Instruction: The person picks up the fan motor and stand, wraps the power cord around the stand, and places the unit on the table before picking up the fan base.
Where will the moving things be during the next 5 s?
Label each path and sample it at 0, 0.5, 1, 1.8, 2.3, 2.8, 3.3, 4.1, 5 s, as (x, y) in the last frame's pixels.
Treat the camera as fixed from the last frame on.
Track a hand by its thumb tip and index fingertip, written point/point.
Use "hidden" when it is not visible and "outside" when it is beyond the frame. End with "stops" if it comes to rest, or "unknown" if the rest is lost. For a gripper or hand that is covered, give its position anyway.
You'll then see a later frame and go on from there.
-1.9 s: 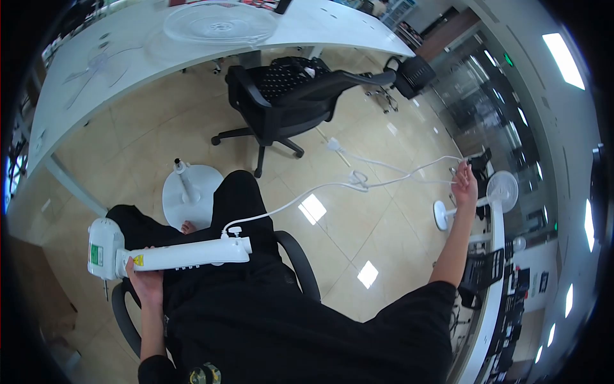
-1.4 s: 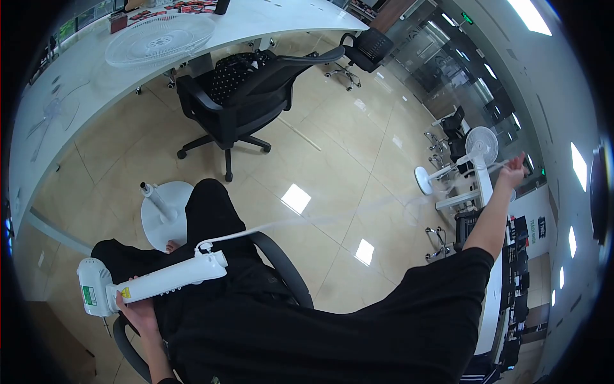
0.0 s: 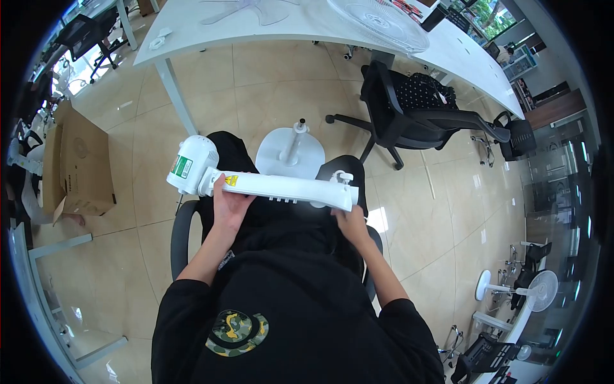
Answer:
white fan motor and stand: (253, 183) (250, 179) (255, 179) (252, 174) (267, 192) (254, 169) (253, 178) (245, 182) (247, 185)
white power cord with plug: (336, 179) (332, 208) (359, 216) (330, 201) (336, 181) (346, 199) (332, 190) (311, 177) (381, 156)
left hand: (221, 175)/(236, 172) (221, 173)/(234, 171) (275, 202)/(271, 167) (295, 191)/(294, 166) (302, 219)/(307, 191) (298, 183)/(291, 159) (296, 197)/(292, 173) (314, 200)/(284, 190) (314, 203)/(289, 190)
right hand: (336, 210)/(334, 208) (334, 188)/(330, 190) (324, 190)/(328, 187) (336, 222)/(336, 217) (337, 175)/(343, 176) (314, 206)/(320, 204) (334, 197)/(342, 191) (304, 182)/(313, 166) (423, 133)/(416, 139)

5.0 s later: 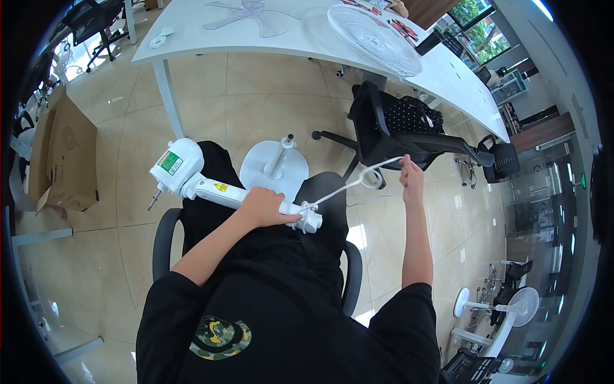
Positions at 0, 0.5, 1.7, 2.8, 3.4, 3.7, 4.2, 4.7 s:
white fan motor and stand: (234, 197) (235, 196) (229, 193) (229, 189) (225, 186) (223, 183) (226, 177) (221, 174)
white power cord with plug: (366, 177) (405, 197) (303, 209) (300, 213) (292, 207) (290, 193) (285, 181) (291, 182)
left hand: (299, 220)/(274, 205) (298, 222)/(274, 207) (282, 227)/(271, 203) (284, 219)/(272, 193) (277, 221)/(275, 195) (276, 209)/(267, 186) (278, 195)/(266, 173) (280, 184)/(264, 162)
right hand: (409, 157)/(402, 162) (458, 185)/(449, 195) (293, 199)/(295, 198) (286, 200)/(304, 199) (269, 166)/(279, 177) (281, 151)/(282, 173) (290, 199)/(294, 195) (297, 228)/(306, 227)

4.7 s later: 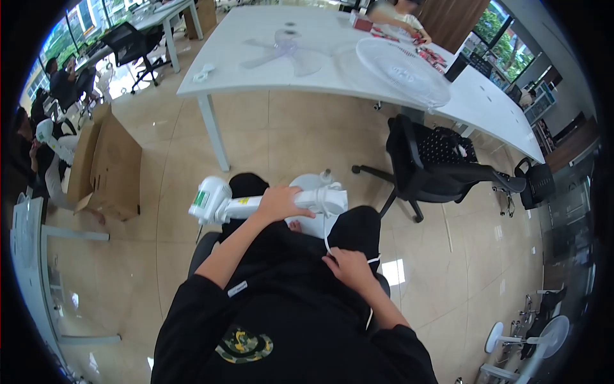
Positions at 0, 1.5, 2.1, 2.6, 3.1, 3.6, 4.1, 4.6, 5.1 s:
white power cord with plug: (323, 216) (322, 208) (324, 237) (319, 240) (319, 218) (318, 210) (319, 207) (324, 212) (325, 213)
left hand: (313, 217)/(300, 196) (310, 215)/(308, 185) (312, 248)/(318, 223) (302, 245)/(320, 218) (305, 229)/(313, 196) (310, 216)/(313, 183) (307, 209)/(308, 175) (309, 210)/(309, 176) (318, 212)/(319, 180)
right hand: (326, 259)/(335, 259) (334, 242)/(343, 245) (312, 205)/(329, 207) (305, 193)/(311, 211) (321, 212)/(313, 216) (309, 250)/(315, 243) (351, 239)/(346, 232) (364, 267)/(361, 257) (356, 296)/(357, 284)

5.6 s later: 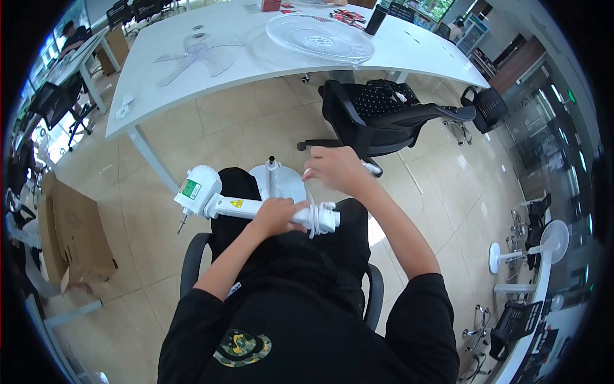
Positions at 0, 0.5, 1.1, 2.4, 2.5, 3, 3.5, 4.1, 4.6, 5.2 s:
white fan motor and stand: (251, 208) (250, 213) (248, 217) (248, 220) (250, 223) (255, 233) stops
white power cord with plug: (314, 216) (312, 237) (297, 233) (318, 221) (320, 227) (321, 244) stops
left hand: (304, 231)/(309, 202) (298, 247)/(310, 214) (288, 243)/(294, 219) (309, 232)/(296, 209) (312, 239)/(301, 216) (316, 261)/(306, 236) (319, 251)/(318, 231) (316, 240)/(321, 232) (318, 247)/(323, 235) (322, 255)/(326, 236)
right hand: (309, 177)/(313, 172) (309, 205)/(310, 203) (304, 178)/(307, 175) (333, 259)/(320, 254) (336, 259)/(322, 251) (325, 226)/(319, 229) (337, 225)/(329, 222) (341, 236)/(337, 229) (343, 235)/(340, 228) (351, 241)/(345, 232)

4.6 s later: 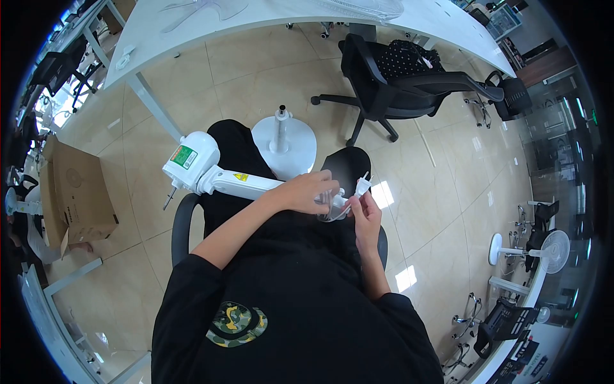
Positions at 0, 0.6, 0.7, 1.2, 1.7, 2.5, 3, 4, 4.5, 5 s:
white power cord with plug: (334, 205) (331, 207) (331, 206) (330, 202) (334, 196) (334, 200) (334, 201) (330, 201) (328, 197) (322, 196)
left hand: (325, 207)/(332, 194) (329, 216)/(335, 196) (329, 216)/(334, 194) (332, 215)/(333, 187) (332, 207)/(333, 180) (331, 215)/(335, 185) (327, 218)/(338, 185) (323, 220)/(335, 183) (324, 216)/(335, 178) (321, 214)/(336, 175)
right hand: (355, 197)/(352, 188) (362, 204)/(357, 193) (362, 206)/(356, 196) (359, 207)/(354, 197) (350, 211)/(345, 201) (351, 207)/(347, 198) (355, 196)/(350, 187) (350, 198)/(344, 188) (344, 207)/(348, 195) (334, 206)/(337, 190)

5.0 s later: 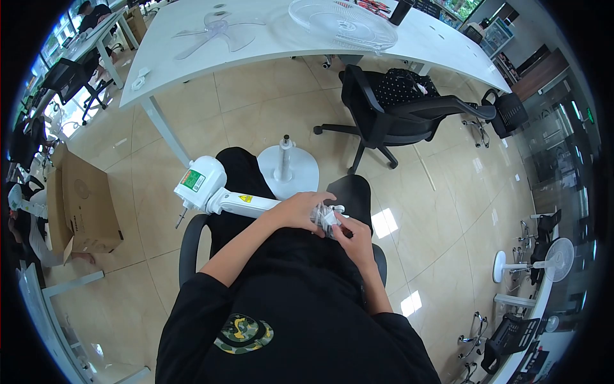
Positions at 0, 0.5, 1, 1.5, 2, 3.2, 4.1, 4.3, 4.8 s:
white power cord with plug: (322, 218) (320, 220) (322, 220) (319, 222) (314, 225) (323, 254) (328, 235) (330, 228) (326, 222)
left hand: (321, 235)/(335, 199) (308, 233)/(335, 211) (311, 237)/(337, 208) (308, 234)/(336, 209) (304, 235)/(328, 211) (310, 260)/(346, 246) (322, 247)/(345, 220) (324, 235)/(339, 207) (320, 229)/(325, 217)
right hand: (333, 228)/(336, 213) (330, 229)/(334, 215) (329, 240)/(329, 226) (328, 243)/(329, 230) (317, 249)/(317, 236) (315, 269)/(325, 259) (321, 253)/(329, 244) (324, 246)/(331, 235) (322, 235)/(328, 222)

